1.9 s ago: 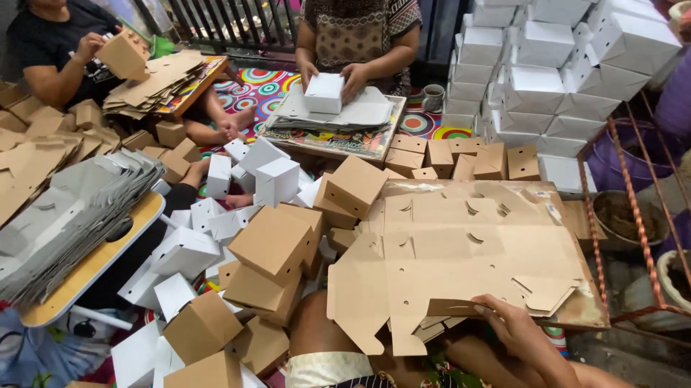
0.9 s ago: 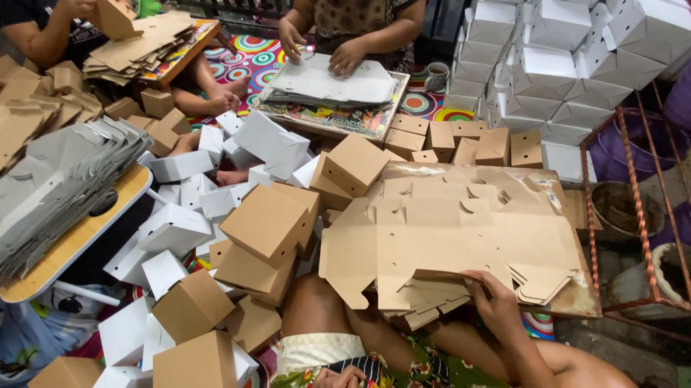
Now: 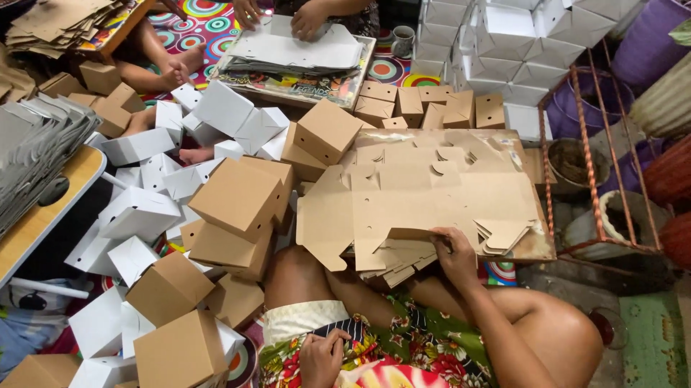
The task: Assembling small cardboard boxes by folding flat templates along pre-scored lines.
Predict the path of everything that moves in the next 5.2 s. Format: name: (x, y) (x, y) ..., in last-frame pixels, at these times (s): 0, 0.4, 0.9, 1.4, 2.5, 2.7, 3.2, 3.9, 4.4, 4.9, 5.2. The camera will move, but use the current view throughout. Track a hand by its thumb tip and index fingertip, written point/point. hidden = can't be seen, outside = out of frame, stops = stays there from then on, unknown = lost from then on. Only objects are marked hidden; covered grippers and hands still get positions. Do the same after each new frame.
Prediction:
brown cardboard box template: (394, 211) (392, 203) (403, 200) (404, 202) (400, 205) (402, 196) (399, 205) (406, 211) (399, 217) (398, 205) (393, 206)
left hand: (339, 342)/(345, 340) (343, 352)/(352, 350) (341, 365)/(351, 367) (344, 360)/(355, 360) (370, 286)/(385, 272) (366, 270)/(352, 235) (391, 260)/(374, 230) (404, 278)/(386, 237) stops
right hand: (432, 240)/(432, 231) (430, 233)/(432, 224) (435, 232)/(438, 221) (434, 234)/(434, 227) (438, 231)/(445, 242) (442, 231)/(450, 240) (441, 237)/(448, 244) (495, 276)/(485, 248) (482, 256)/(480, 247) (447, 234)/(450, 220) (433, 229)/(437, 227)

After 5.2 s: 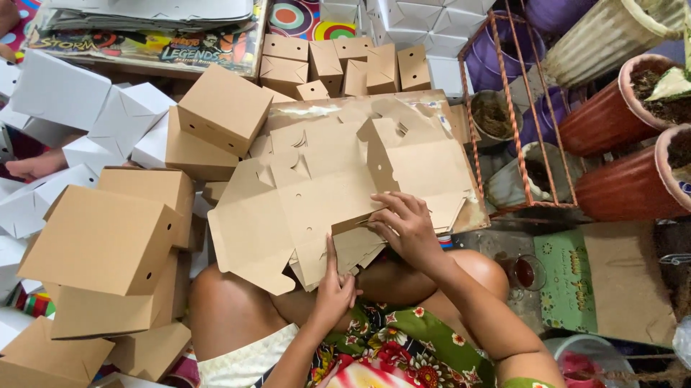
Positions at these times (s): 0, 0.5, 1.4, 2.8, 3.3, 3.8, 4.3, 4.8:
brown cardboard box template: (322, 202) (321, 200) (324, 201) (312, 235) (315, 221) (332, 228) (352, 206) (343, 230)
left hand: (350, 278)/(325, 235) (350, 279)/(325, 237) (336, 309)/(318, 266) (341, 283)/(338, 275) (323, 286)/(329, 277) (302, 288)/(311, 281) (316, 269)/(323, 249) (315, 266)/(291, 230)
right hand: (370, 225)/(375, 222) (375, 219)/(380, 212) (380, 222)/(369, 210) (351, 292)/(344, 270) (351, 292)/(339, 276) (401, 214)/(389, 190) (415, 193)/(406, 185) (422, 249)/(394, 238)

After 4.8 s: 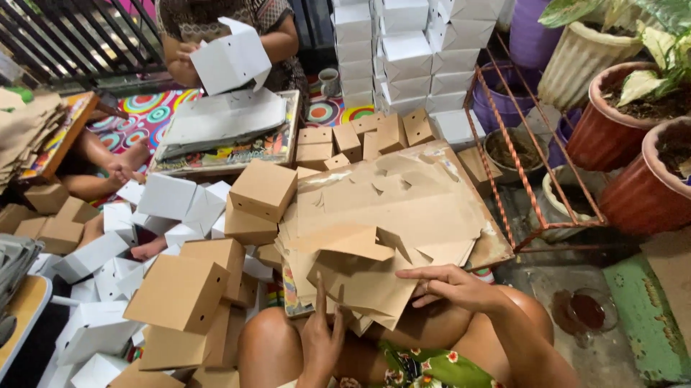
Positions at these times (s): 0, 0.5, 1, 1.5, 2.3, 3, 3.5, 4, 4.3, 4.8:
brown cardboard box template: (356, 275) (362, 282) (353, 289) (345, 273) (344, 286) (350, 283) (351, 287) (350, 292) (347, 280) (354, 281)
left hand: (338, 311)/(315, 279) (344, 324)/(333, 291) (334, 344)/(329, 341) (342, 344)/(333, 340) (334, 344)/(323, 343) (326, 328)/(328, 291) (319, 309)/(326, 291) (315, 315)/(324, 313) (303, 303)/(311, 309) (302, 297)/(311, 305)
right hand: (427, 286)/(401, 278) (404, 310)/(396, 301) (389, 322)/(381, 317) (363, 293)/(352, 262) (366, 289)/(373, 276) (367, 286)/(371, 280) (365, 288)/(371, 285) (373, 274)/(362, 278) (391, 272)/(383, 256) (414, 297)/(413, 284)

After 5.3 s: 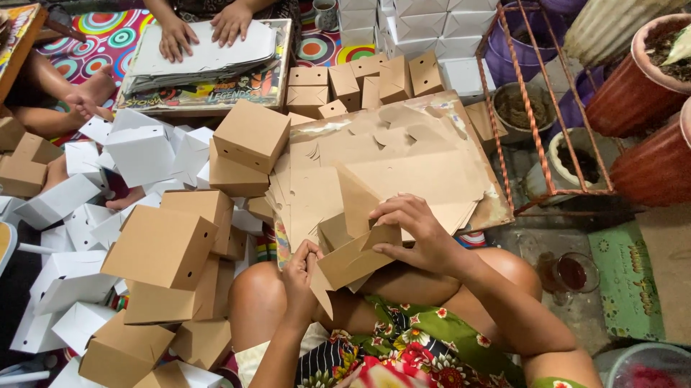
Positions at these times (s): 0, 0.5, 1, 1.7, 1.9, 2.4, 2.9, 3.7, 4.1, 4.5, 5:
brown cardboard box template: (354, 242) (356, 245) (353, 236) (365, 226) (366, 221) (364, 221) (366, 226) (367, 221) (371, 225) (366, 218) (349, 210)
left hand: (315, 254)/(322, 263) (323, 251)/(332, 259) (313, 247)/(323, 254) (335, 243)/(342, 247) (332, 242)/(339, 241) (329, 242)/(337, 246) (325, 240)/(334, 245) (332, 242)/(341, 247) (333, 242)/(341, 248) (333, 245)/(340, 248) (329, 249)/(333, 250)
right hand: (376, 249)/(382, 227) (372, 259)/(358, 239) (370, 256)/(362, 251) (362, 279)/(371, 270) (362, 265)/(369, 255) (371, 264)/(374, 255) (361, 260)/(368, 252) (366, 267)/(377, 257) (369, 263)/(376, 254) (378, 269)/(367, 262) (367, 257)/(355, 247)

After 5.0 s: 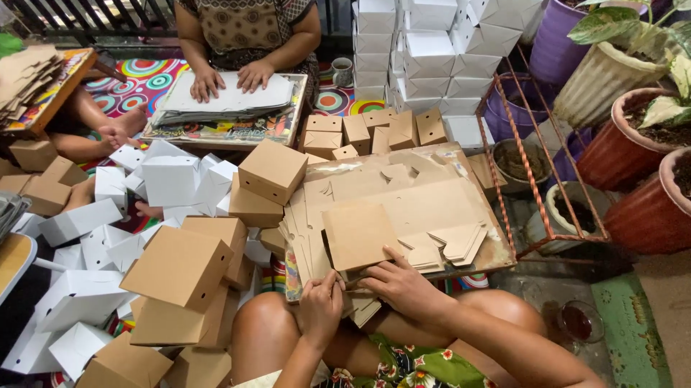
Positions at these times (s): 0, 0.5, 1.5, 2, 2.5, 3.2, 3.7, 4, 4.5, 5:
brown cardboard box template: (358, 246) (356, 245) (375, 229) (365, 229) (367, 228) (377, 231) (372, 228) (373, 227) (365, 248) (361, 237)
left hand: (337, 283)/(341, 284) (339, 282)/(344, 276) (342, 282)/(346, 293) (345, 279)/(351, 290) (344, 278)/(352, 288) (347, 280)/(352, 287) (349, 282)/(355, 283) (351, 278)/(357, 286) stops
right hand: (374, 293)/(363, 282) (357, 288)/(339, 266) (420, 250)/(414, 225) (382, 273)/(377, 271) (385, 267)/(376, 263) (410, 297)/(395, 284) (357, 232)/(344, 209) (357, 245)/(333, 222) (397, 253)/(378, 208) (395, 238)/(394, 234)

